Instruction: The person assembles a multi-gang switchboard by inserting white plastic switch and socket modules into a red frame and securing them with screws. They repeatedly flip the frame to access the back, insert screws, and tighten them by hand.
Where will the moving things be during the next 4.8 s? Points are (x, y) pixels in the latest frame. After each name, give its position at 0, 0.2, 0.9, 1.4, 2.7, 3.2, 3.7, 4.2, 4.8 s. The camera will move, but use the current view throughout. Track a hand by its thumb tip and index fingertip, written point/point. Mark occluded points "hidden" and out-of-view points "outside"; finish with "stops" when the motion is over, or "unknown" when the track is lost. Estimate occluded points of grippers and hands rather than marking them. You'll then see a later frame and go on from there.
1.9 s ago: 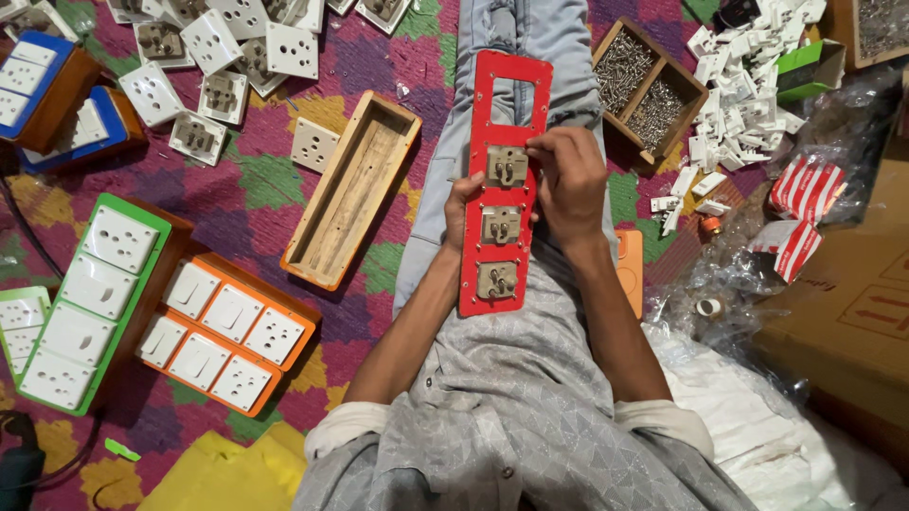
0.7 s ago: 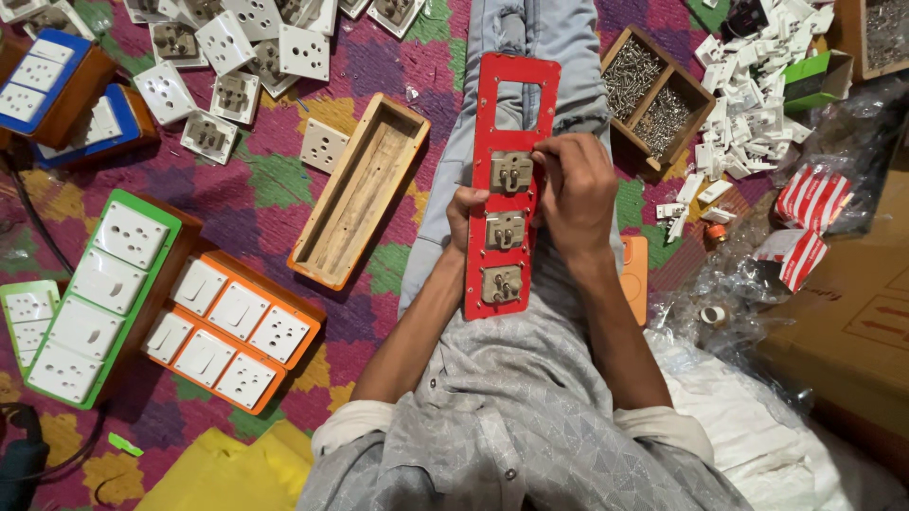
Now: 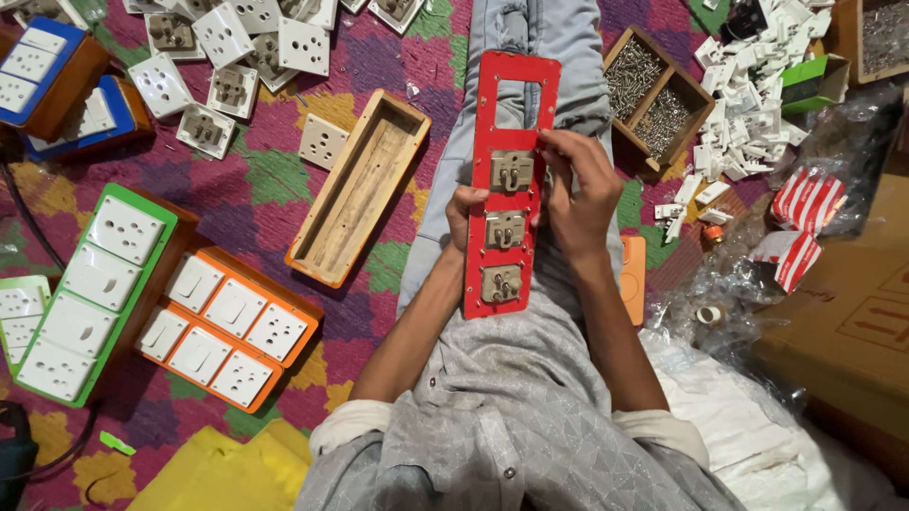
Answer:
right hand: (551, 153)/(547, 136) (541, 151)/(553, 139) (564, 150)/(563, 141) (553, 159)/(552, 148) (544, 158)/(540, 144) (537, 153)/(536, 139) (536, 152)/(537, 140) (537, 156)/(538, 147) (538, 167)/(545, 158)

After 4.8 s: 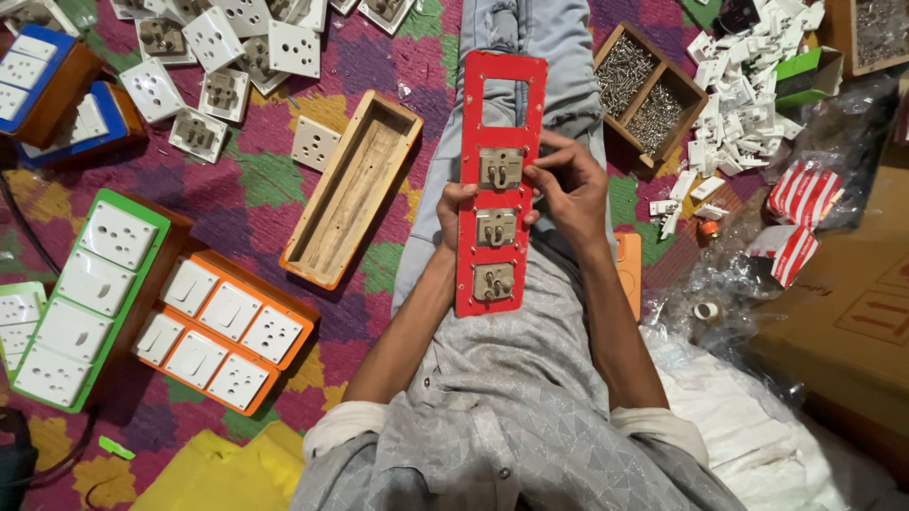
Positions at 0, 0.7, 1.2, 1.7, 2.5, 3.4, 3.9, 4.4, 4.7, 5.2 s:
right hand: (530, 166)/(537, 156) (532, 164)/(532, 144) (535, 153)/(537, 146) (530, 153)/(540, 140) (658, 115)/(661, 112) (645, 116)/(648, 107) (580, 151)/(580, 144) (534, 157)/(537, 144) (529, 154)/(530, 140) (522, 149)/(530, 150)

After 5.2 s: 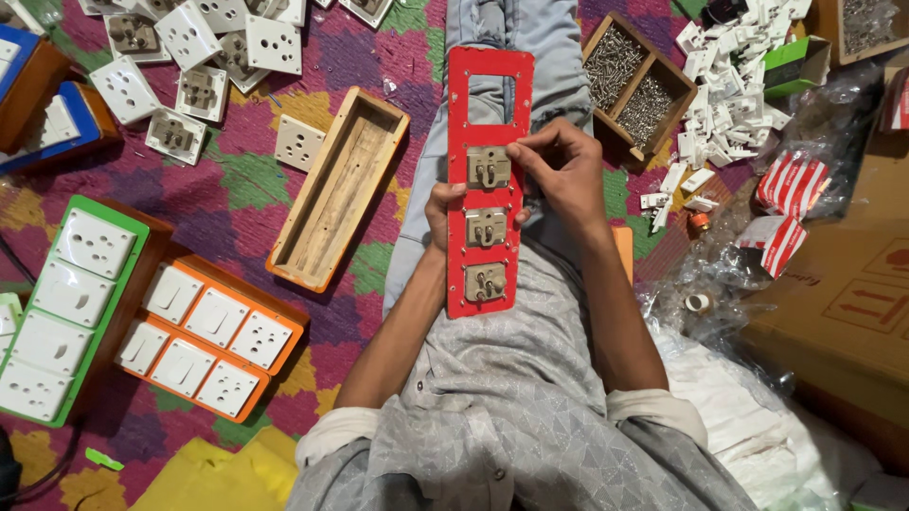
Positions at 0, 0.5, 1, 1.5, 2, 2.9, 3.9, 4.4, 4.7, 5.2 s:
red switchboard frame with white modules: (487, 183) (485, 184) (486, 183) (487, 184) (485, 185) (487, 184) (498, 165) (514, 176) stops
left hand: (457, 181)/(507, 160) (454, 182)/(507, 157) (454, 182)/(509, 156) (454, 182)/(510, 161) (454, 181)/(510, 162) (457, 182)/(508, 158) (498, 133)/(503, 126) (517, 158)/(517, 135) (519, 163)/(518, 140) (519, 167)/(516, 142)
right hand: (511, 145)/(519, 146) (517, 167)/(516, 145) (524, 169)/(520, 151) (524, 172)/(525, 151) (526, 175)/(524, 141) (523, 170)/(521, 154) (587, 145)/(582, 138) (608, 94)/(607, 87) (610, 91)/(610, 91) (620, 103)/(616, 91)

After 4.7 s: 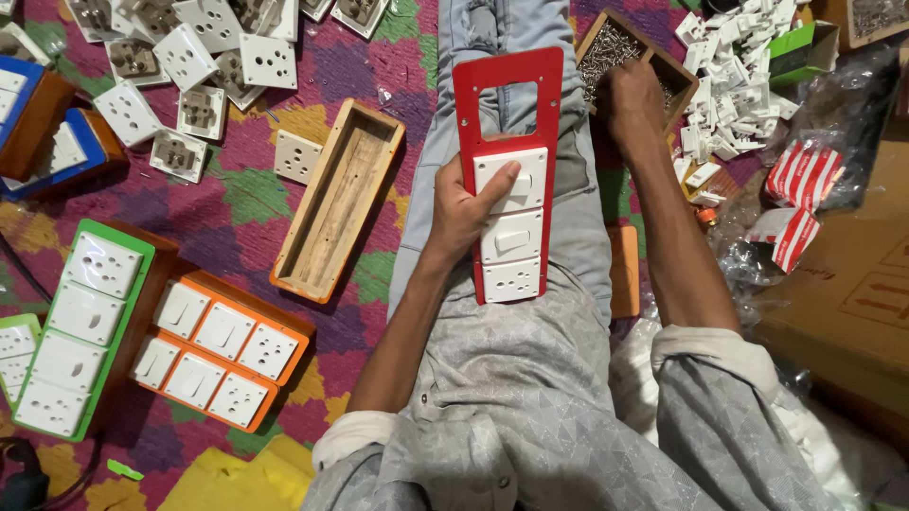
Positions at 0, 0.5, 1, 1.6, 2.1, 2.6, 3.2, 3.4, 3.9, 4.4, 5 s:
red switchboard frame with white modules: (510, 185) (510, 186) (512, 186) (512, 189) (527, 199) (528, 198) (528, 200) (521, 194) (499, 166) (532, 227) (557, 145)
left hand: (514, 169)/(513, 145) (515, 173)/(511, 147) (515, 173)/(513, 148) (518, 173)/(516, 149) (538, 190)/(537, 161) (536, 194)/(537, 163) (536, 192)/(537, 162) (525, 185)/(524, 159) (502, 177)/(454, 116) (492, 261)/(505, 184) (491, 258)/(482, 185)
right hand: (609, 87)/(609, 87) (621, 99)/(616, 87) (608, 87)/(611, 80) (583, 168)/(584, 163) (565, 175)/(578, 166) (558, 175)/(568, 156) (553, 170)/(571, 158) (564, 170)/(561, 157) (549, 214)/(549, 186) (584, 256)/(583, 214) (721, 75)/(717, 73)

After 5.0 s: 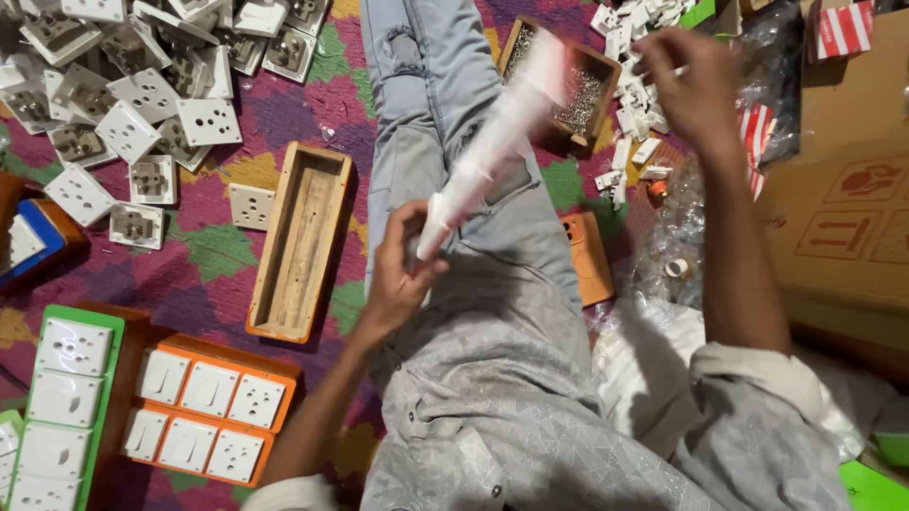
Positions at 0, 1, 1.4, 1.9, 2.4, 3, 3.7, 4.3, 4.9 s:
red switchboard frame with white modules: (490, 149) (420, 164) (427, 165) (432, 164) (446, 165) (495, 176) stops
left hand: (448, 267)/(430, 199) (403, 207)/(468, 189) (423, 207)/(477, 197) (425, 205)/(477, 198) (454, 222)/(484, 207) (454, 221)/(511, 224) (451, 214)/(510, 223) (443, 210)/(503, 215) (438, 209)/(500, 210)
right hand: (634, 57)/(631, 56) (571, 110)/(563, 102) (589, 89)/(591, 85) (518, 185)/(521, 180) (503, 205)/(504, 195) (523, 225)/(521, 214) (512, 235)/(509, 223) (500, 247)/(511, 222) (505, 256)/(514, 228)

